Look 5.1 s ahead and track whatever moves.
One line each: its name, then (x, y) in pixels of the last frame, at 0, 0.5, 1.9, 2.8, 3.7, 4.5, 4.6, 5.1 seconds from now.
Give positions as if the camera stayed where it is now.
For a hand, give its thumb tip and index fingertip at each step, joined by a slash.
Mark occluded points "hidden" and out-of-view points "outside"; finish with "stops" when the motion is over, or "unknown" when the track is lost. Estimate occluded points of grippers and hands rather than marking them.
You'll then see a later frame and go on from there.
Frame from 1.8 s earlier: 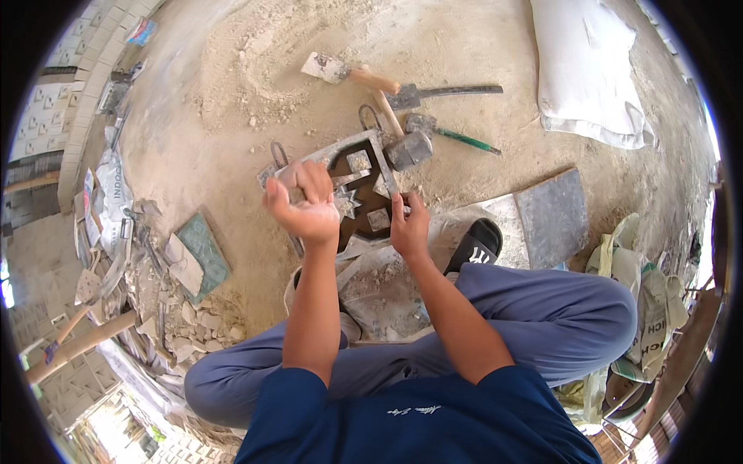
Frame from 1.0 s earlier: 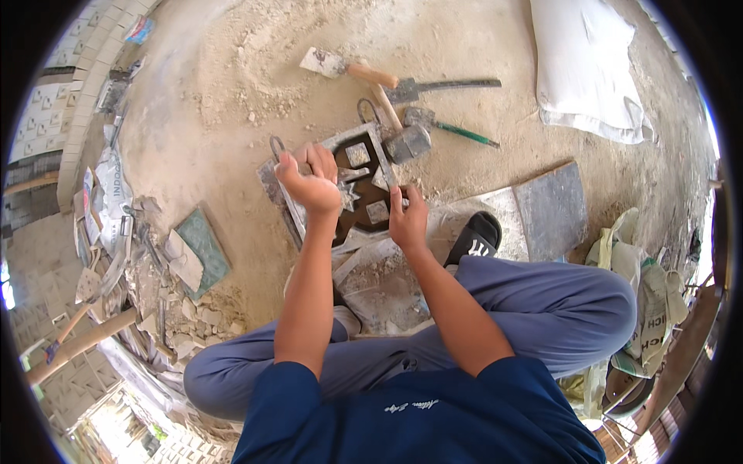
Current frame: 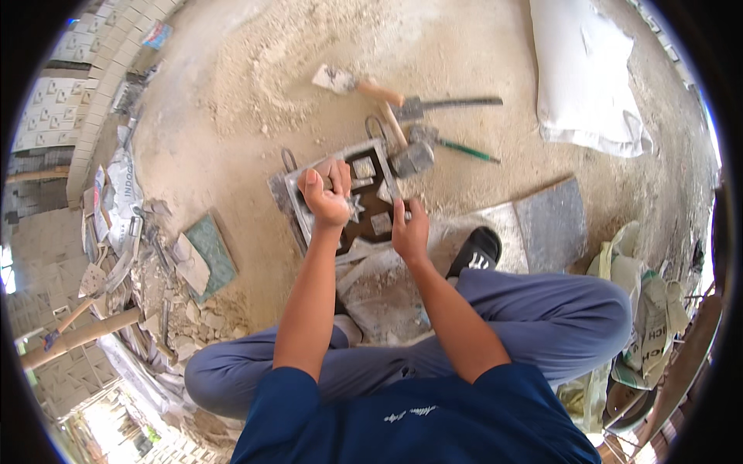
metal hand tamper: (329, 184) (338, 171) (340, 182) (340, 177) (347, 174) (343, 175) stops
left hand: (303, 170)/(331, 191) (333, 153)/(321, 134) (351, 203)/(295, 192) stops
right hand: (397, 200)/(401, 207) (347, 175)/(346, 147) (352, 147)/(361, 179) (371, 153)/(379, 192) (347, 141)/(364, 170) (334, 144)/(352, 172) stops

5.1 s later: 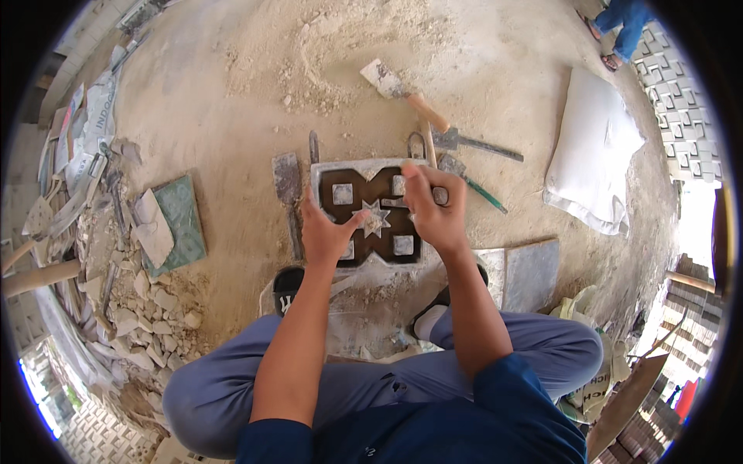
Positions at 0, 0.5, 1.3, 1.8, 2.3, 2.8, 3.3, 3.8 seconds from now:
metal hand tamper: (409, 203) (443, 202) (399, 173) (398, 177) (399, 178) (418, 180) (426, 187) (416, 182)
right hand: (414, 168)/(419, 200) (497, 188)/(475, 194) (426, 152)/(423, 158) (392, 160)/(405, 179) (380, 143)/(397, 169) (451, 136)/(448, 183) (469, 150)/(462, 195) (457, 141)/(450, 186)

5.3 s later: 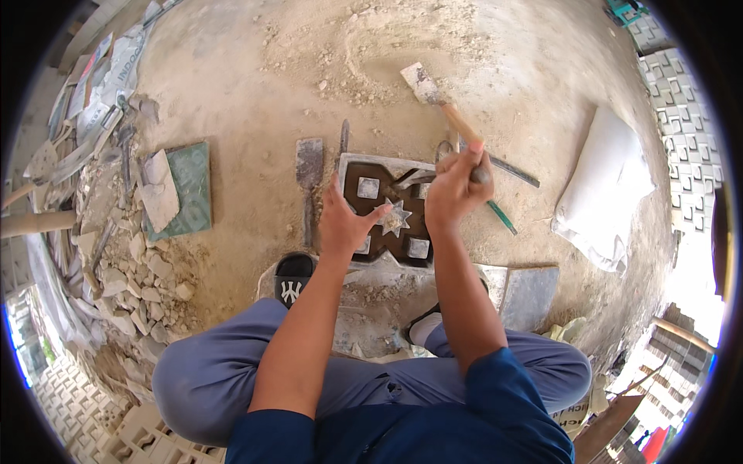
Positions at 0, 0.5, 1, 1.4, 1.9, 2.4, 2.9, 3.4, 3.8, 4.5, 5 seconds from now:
metal hand tamper: (432, 177) (420, 173) (430, 180) (440, 186) (440, 183) (437, 179) (447, 180) (443, 182) (436, 192) (432, 182) (427, 187)
right hand: (489, 140)/(460, 171) (471, 139)/(446, 173) (496, 173)/(458, 193) (490, 169)/(457, 190) (494, 168)/(461, 188) (486, 151)/(452, 179) (489, 141)/(456, 178) (445, 152)/(443, 176) (466, 149)/(455, 191) (449, 143)/(450, 177) (431, 152)/(431, 182)

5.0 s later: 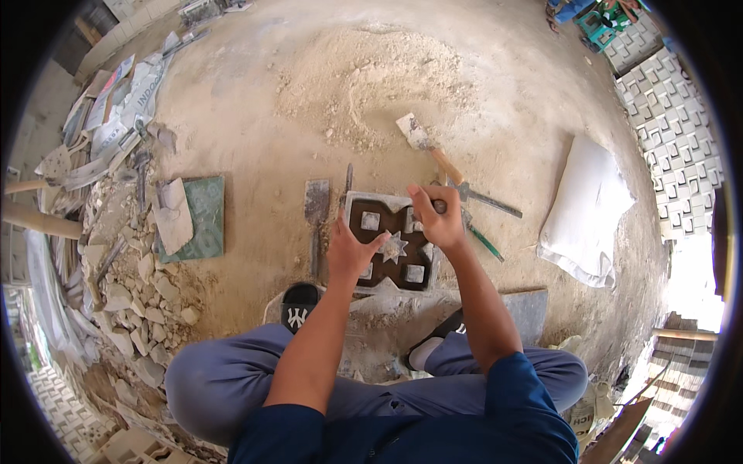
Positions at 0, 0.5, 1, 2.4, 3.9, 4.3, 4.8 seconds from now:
right hand: (425, 184)/(426, 210) (433, 189)/(432, 205) (432, 184)/(432, 209) (438, 179)/(430, 207) (457, 176)/(442, 199) (440, 174)/(434, 204) (443, 198)/(432, 224)

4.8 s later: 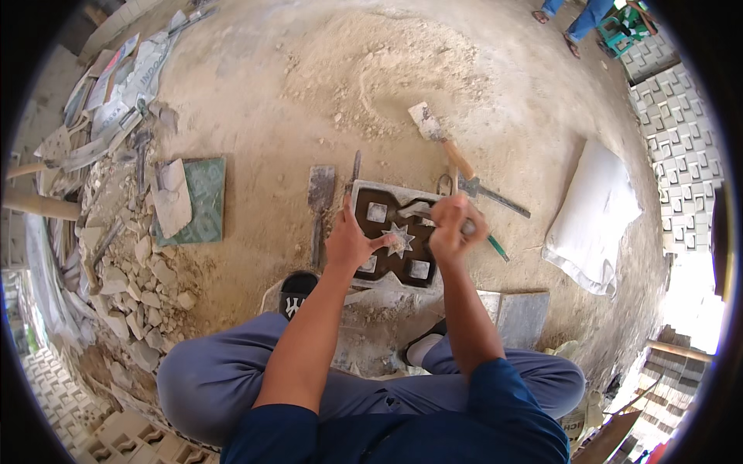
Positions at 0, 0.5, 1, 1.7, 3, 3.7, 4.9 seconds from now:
metal hand tamper: (431, 215) (440, 212) (439, 213) (440, 212) (427, 209) (426, 216) (415, 208)
right hand: (457, 196)/(442, 222) (463, 189)/(451, 216) (463, 181)/(448, 209) (463, 185)/(450, 212) (446, 179)/(439, 207) (442, 183)/(442, 213) (416, 195)/(423, 195)

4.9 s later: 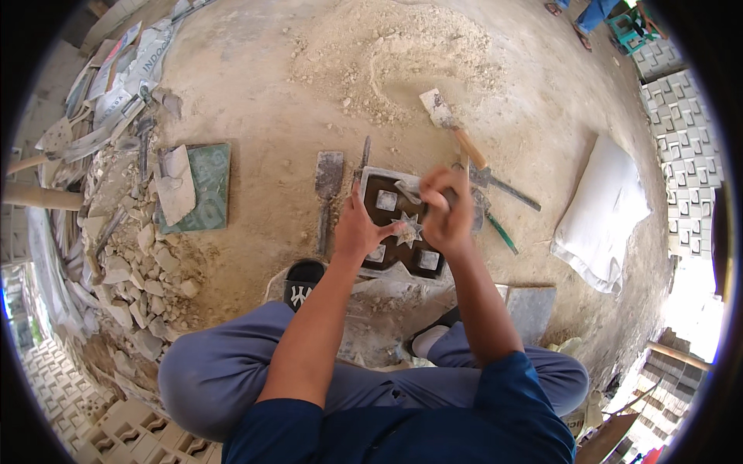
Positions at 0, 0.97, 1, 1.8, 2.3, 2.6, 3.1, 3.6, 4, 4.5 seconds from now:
metal hand tamper: (424, 197) (424, 179) (425, 182) (416, 196) (422, 187) (431, 187) (439, 192) (414, 194) (413, 192) (420, 187)
left hand: (402, 227)/(351, 181) (382, 204)/(351, 181) stops
right hand: (426, 184)/(432, 184) (435, 162)/(434, 157) (435, 165)/(435, 160) (420, 181)/(424, 180) (424, 165)/(425, 168) (450, 167)/(450, 177) (455, 178)/(456, 192) (409, 167)/(422, 190) (402, 169)/(418, 192) (427, 151)/(427, 181)

